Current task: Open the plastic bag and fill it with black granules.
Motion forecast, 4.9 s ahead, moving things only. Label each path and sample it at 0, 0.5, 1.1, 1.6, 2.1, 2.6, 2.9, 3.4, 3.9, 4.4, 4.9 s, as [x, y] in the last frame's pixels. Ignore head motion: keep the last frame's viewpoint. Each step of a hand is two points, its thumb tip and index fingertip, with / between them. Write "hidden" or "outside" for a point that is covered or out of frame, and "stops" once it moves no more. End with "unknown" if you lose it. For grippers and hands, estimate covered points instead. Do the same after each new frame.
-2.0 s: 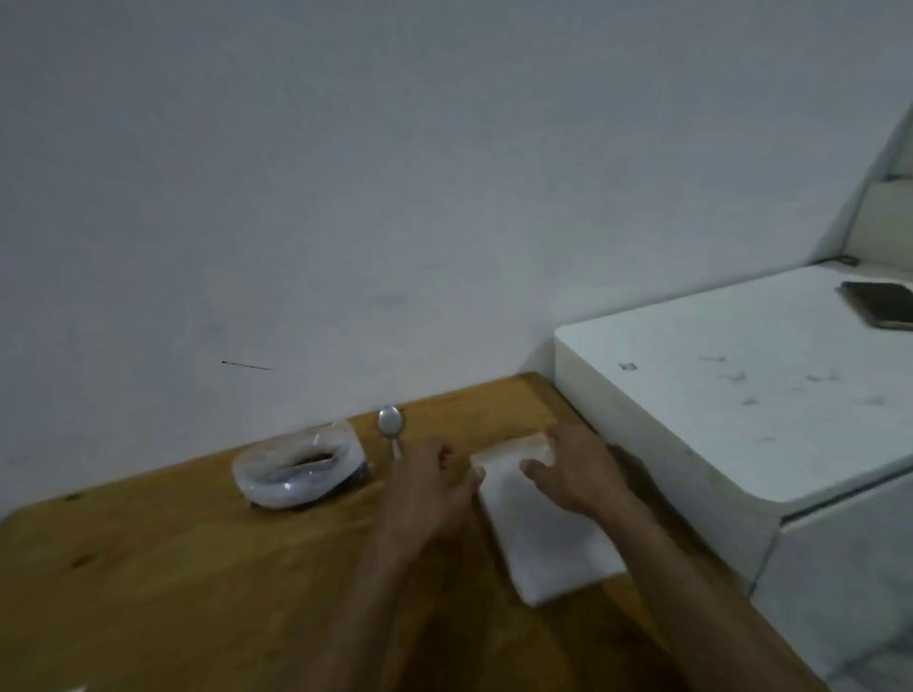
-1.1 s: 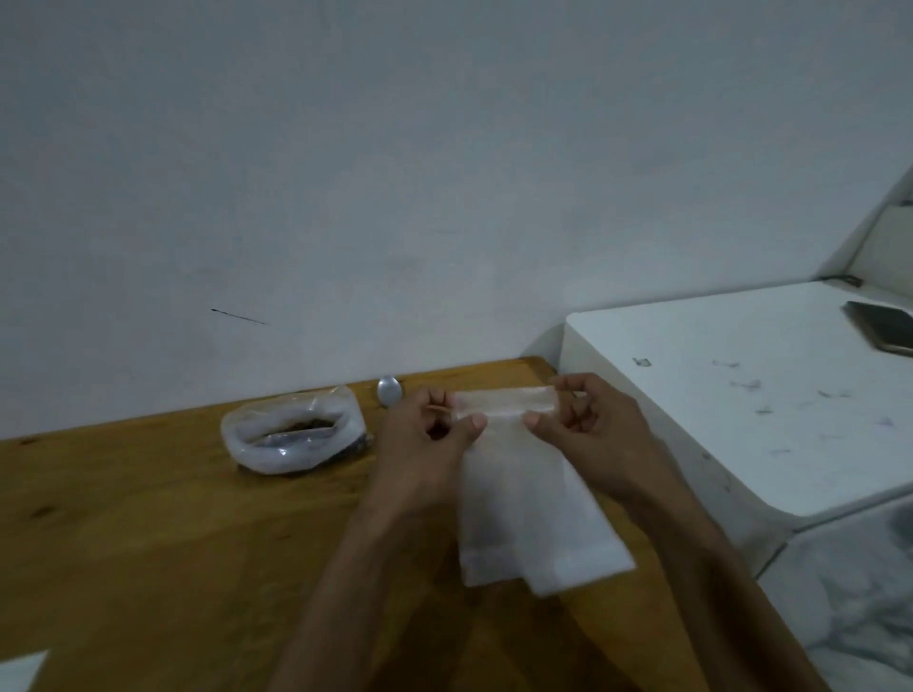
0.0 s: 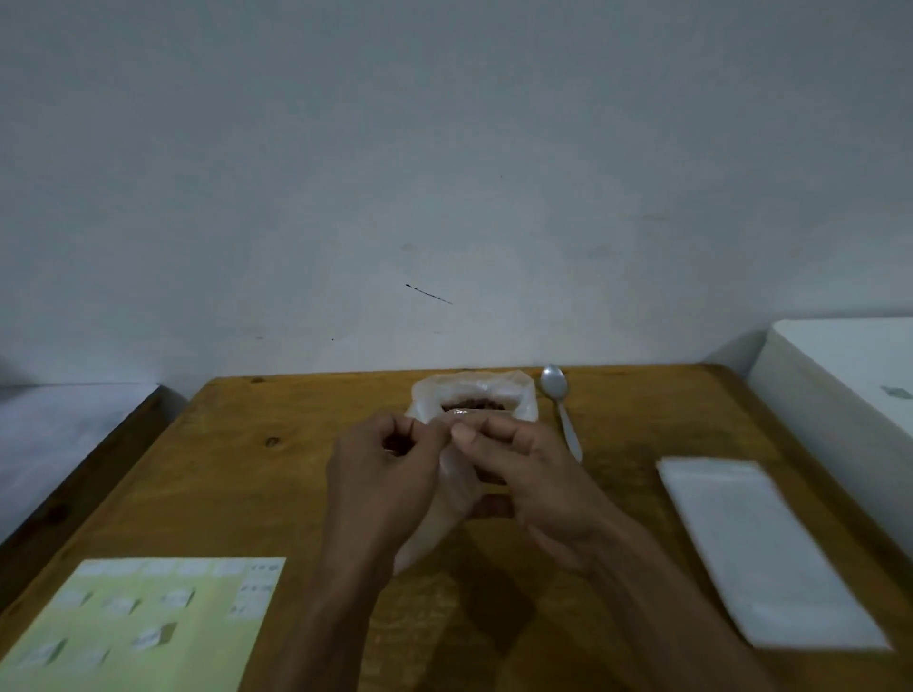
translucent zip pouch: [445, 499] [458, 518] [435, 523] [426, 497] [454, 507] [472, 511] [462, 504] [413, 471] [416, 460] [435, 469] [431, 485]
metal spoon: [562, 410] [562, 410] [562, 410] [562, 410] [562, 410] [562, 410] [562, 410] [560, 408] [604, 344] [533, 414] [525, 414]
left hand: [447, 407]/[443, 446] [455, 443]/[457, 479] [425, 446]/[412, 485] [473, 540]/[438, 398] [504, 561]/[457, 415] [504, 550]/[484, 453] [502, 545]/[472, 453] [452, 499]/[412, 414] [460, 496]/[417, 399] [478, 516]/[447, 401] [476, 528]/[443, 409]
right hand: [454, 436]/[430, 427] [462, 451]/[465, 423] [428, 463]/[413, 427] [453, 470]/[428, 434] [488, 473]/[455, 460] [497, 482]/[478, 470] [492, 479]/[472, 468] [553, 429]/[574, 438] [630, 338]/[619, 347] [560, 383]/[556, 406] [538, 402]/[534, 411]

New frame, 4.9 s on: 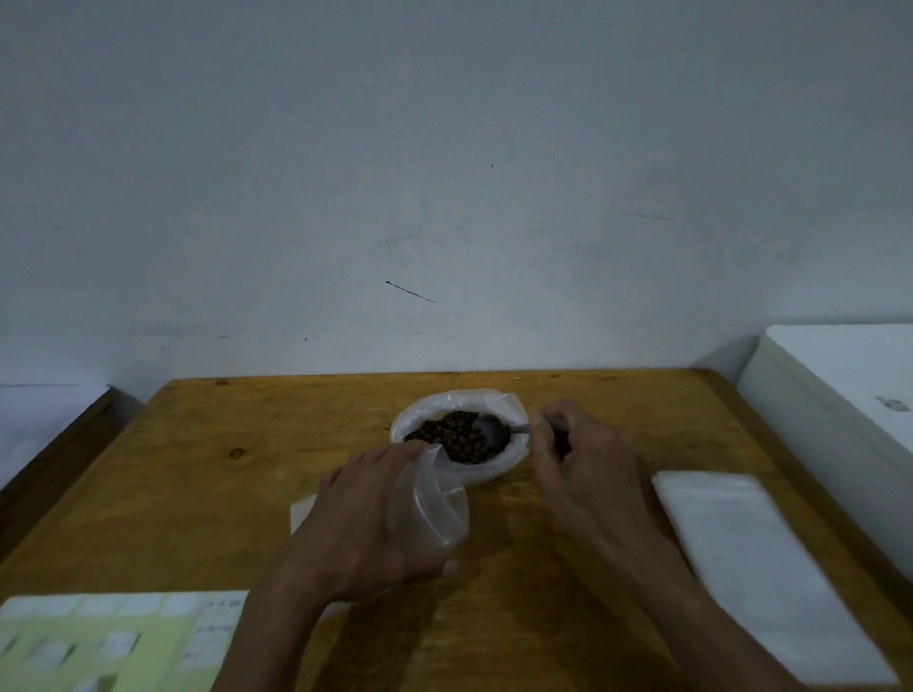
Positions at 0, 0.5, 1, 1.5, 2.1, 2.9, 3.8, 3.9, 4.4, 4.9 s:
translucent zip pouch: [419, 509] [413, 489] [405, 479] [410, 476] [422, 473] [415, 474] [413, 476] [410, 479] [410, 467] [376, 468]
metal spoon: [522, 429] [542, 422] [484, 416] [516, 450] [537, 455] [531, 435] [527, 442] [528, 444] [533, 423] hidden
left hand: [470, 562]/[433, 424] [467, 534]/[420, 414] [459, 507]/[404, 415] [460, 523]/[400, 412] [475, 517]/[412, 403] [467, 509]/[401, 401] [462, 508]/[398, 401] [465, 512]/[396, 404] [467, 502]/[396, 400] [440, 475]/[354, 381]
right hand: [538, 418]/[534, 429] [581, 410]/[570, 417] [515, 397]/[504, 403] [547, 438]/[531, 441] [582, 443]/[566, 448] [555, 434]/[541, 433] [575, 432]/[556, 439] [582, 439]/[565, 441] [570, 418]/[557, 422] [438, 438]/[444, 412]

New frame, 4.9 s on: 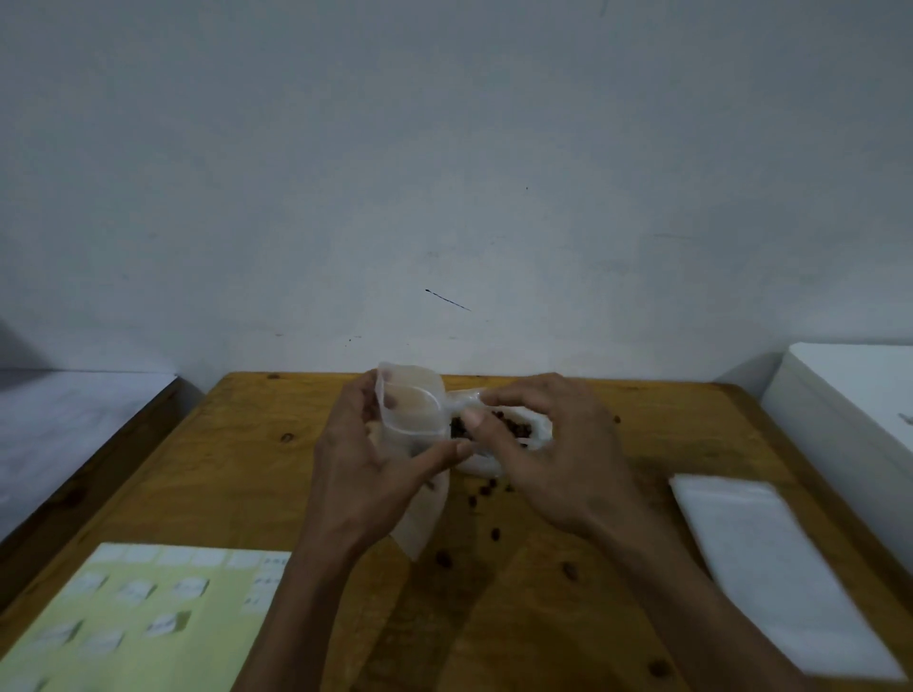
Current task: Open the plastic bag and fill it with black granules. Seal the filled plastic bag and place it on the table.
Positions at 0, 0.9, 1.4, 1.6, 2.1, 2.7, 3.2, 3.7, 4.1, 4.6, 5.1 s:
translucent zip pouch: [412, 445] [434, 486] [454, 502] [454, 532] outside [367, 617] stops
translucent zip pouch: [782, 572] [782, 572] [782, 572] [782, 572] [782, 572] [782, 572] [782, 572] [755, 573] [774, 562] [728, 570] [432, 389]
left hand: [470, 448]/[396, 369] [408, 428]/[422, 415] [438, 433]/[451, 427] [436, 438]/[429, 466] [322, 560]/[308, 568] [338, 548]/[301, 506] [662, 514]/[647, 508] [737, 526]/[683, 490] [744, 516]/[680, 463] [703, 454]/[711, 478] [464, 389]/[446, 425]
right hand: [470, 414]/[473, 397] [447, 435]/[449, 415] [473, 441]/[467, 437] [485, 452]/[479, 446] [388, 567]/[394, 586] [371, 567]/[396, 513] [726, 498]/[748, 478] [754, 529]/[799, 511] [801, 499]/[824, 503] [795, 482]/[789, 448] [454, 440]/[450, 408]

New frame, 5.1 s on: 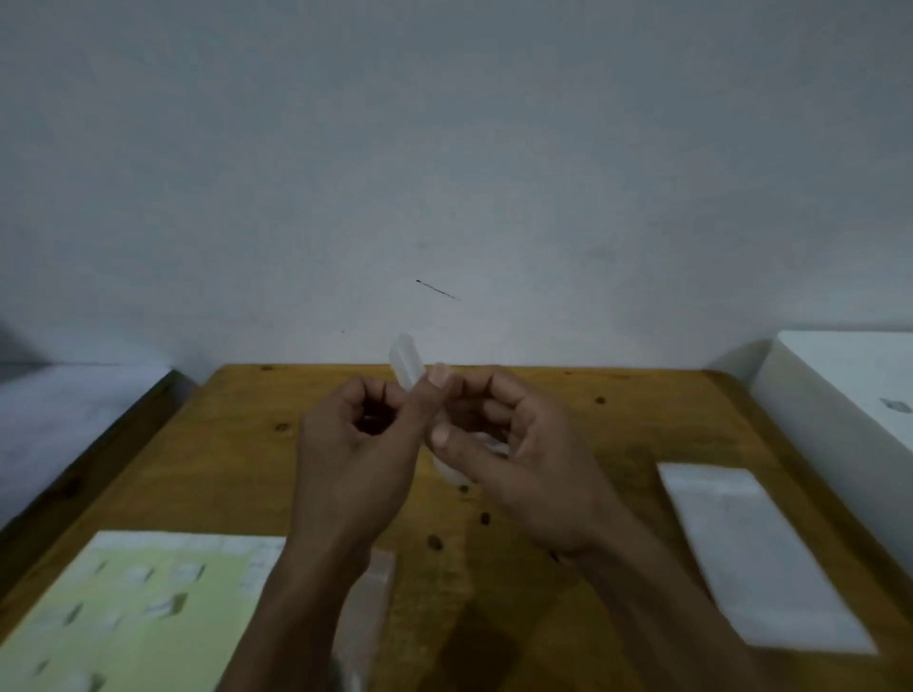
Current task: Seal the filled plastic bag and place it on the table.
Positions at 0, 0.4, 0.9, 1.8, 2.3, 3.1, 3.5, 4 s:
translucent zip pouch: [414, 374] [404, 418] [473, 380] [468, 428] [431, 431] [409, 435] [410, 437] [416, 439]
metal spoon: [516, 428] [516, 428] [516, 428] [516, 428] [516, 428] [522, 402] [531, 427] [543, 410]
left hand: [445, 374]/[430, 410] [395, 359]/[410, 392] [466, 401]/[450, 432] [496, 497]/[465, 366] [463, 481]/[426, 385] [441, 479]/[398, 393] [441, 483]/[397, 393] [448, 482]/[407, 393]
right hand: [436, 424]/[433, 393] [423, 387]/[408, 383] [511, 351]/[499, 350] [490, 433]/[465, 409] [522, 401]/[529, 384] [530, 400]/[521, 390] [548, 416]/[532, 412] [576, 400]/[560, 397]

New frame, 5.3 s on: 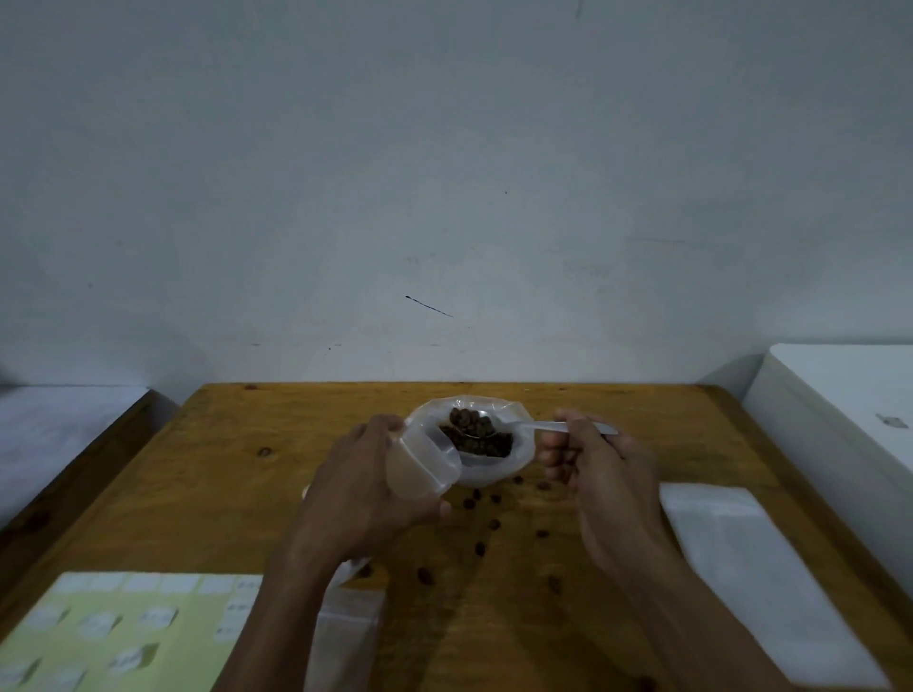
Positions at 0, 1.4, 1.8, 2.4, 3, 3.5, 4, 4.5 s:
translucent zip pouch: [417, 465] [408, 440] [410, 428] [401, 431] [414, 441] [433, 485] [450, 500] [444, 562]
metal spoon: [534, 424] [536, 406] [489, 390] [524, 448] hidden hidden hidden hidden
left hand: [451, 508]/[405, 412] [443, 480]/[401, 396] [452, 455]/[405, 384] [445, 464]/[395, 381] [397, 419]/[377, 394] [408, 419]/[416, 424] [432, 426]/[439, 429] [401, 467]/[400, 499]
right hand: [570, 416]/[552, 413] [575, 394]/[555, 395] [520, 383]/[498, 379] [543, 423]/[546, 420] [463, 393]/[458, 402] [444, 436]/[440, 413] [461, 430]/[453, 427] [502, 474]/[488, 476]

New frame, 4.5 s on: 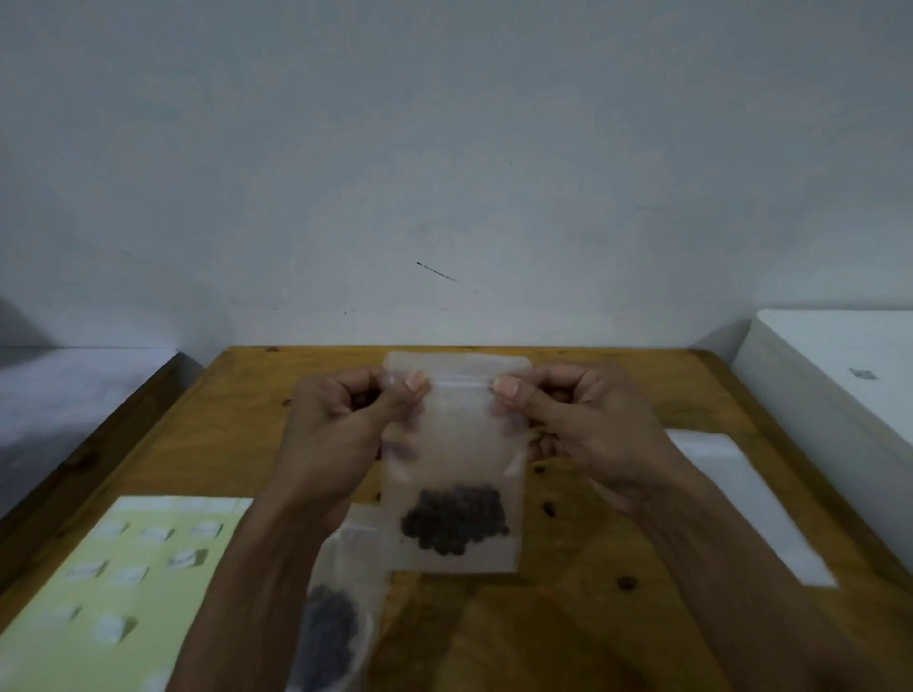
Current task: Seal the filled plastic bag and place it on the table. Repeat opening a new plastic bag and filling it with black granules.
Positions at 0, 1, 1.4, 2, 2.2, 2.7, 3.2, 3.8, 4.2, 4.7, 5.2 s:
translucent zip pouch: [455, 464] [439, 611] [445, 562] stops
translucent zip pouch: [749, 504] [749, 504] [749, 504] [749, 504] [725, 506] [732, 505] [728, 502] [759, 477] [640, 468] [417, 390] [428, 383]
left hand: [420, 381]/[419, 409] [413, 522]/[393, 513] [448, 478]/[424, 453] [686, 460]/[652, 462] [694, 473]/[655, 451] [699, 453]/[665, 430] [689, 462]/[655, 439] [705, 411]/[703, 421] [629, 392]/[620, 409] [441, 310]/[417, 346] [424, 324]/[431, 361]
right hand: [504, 386]/[493, 394] [472, 521]/[480, 513] [492, 493]/[511, 465] [709, 470]/[757, 466] [716, 475]/[758, 454] [718, 474]/[765, 443] [727, 487]/[760, 449] [787, 444]/[775, 448] [688, 393]/[682, 386] [430, 367]/[416, 342] [441, 352]/[419, 345]

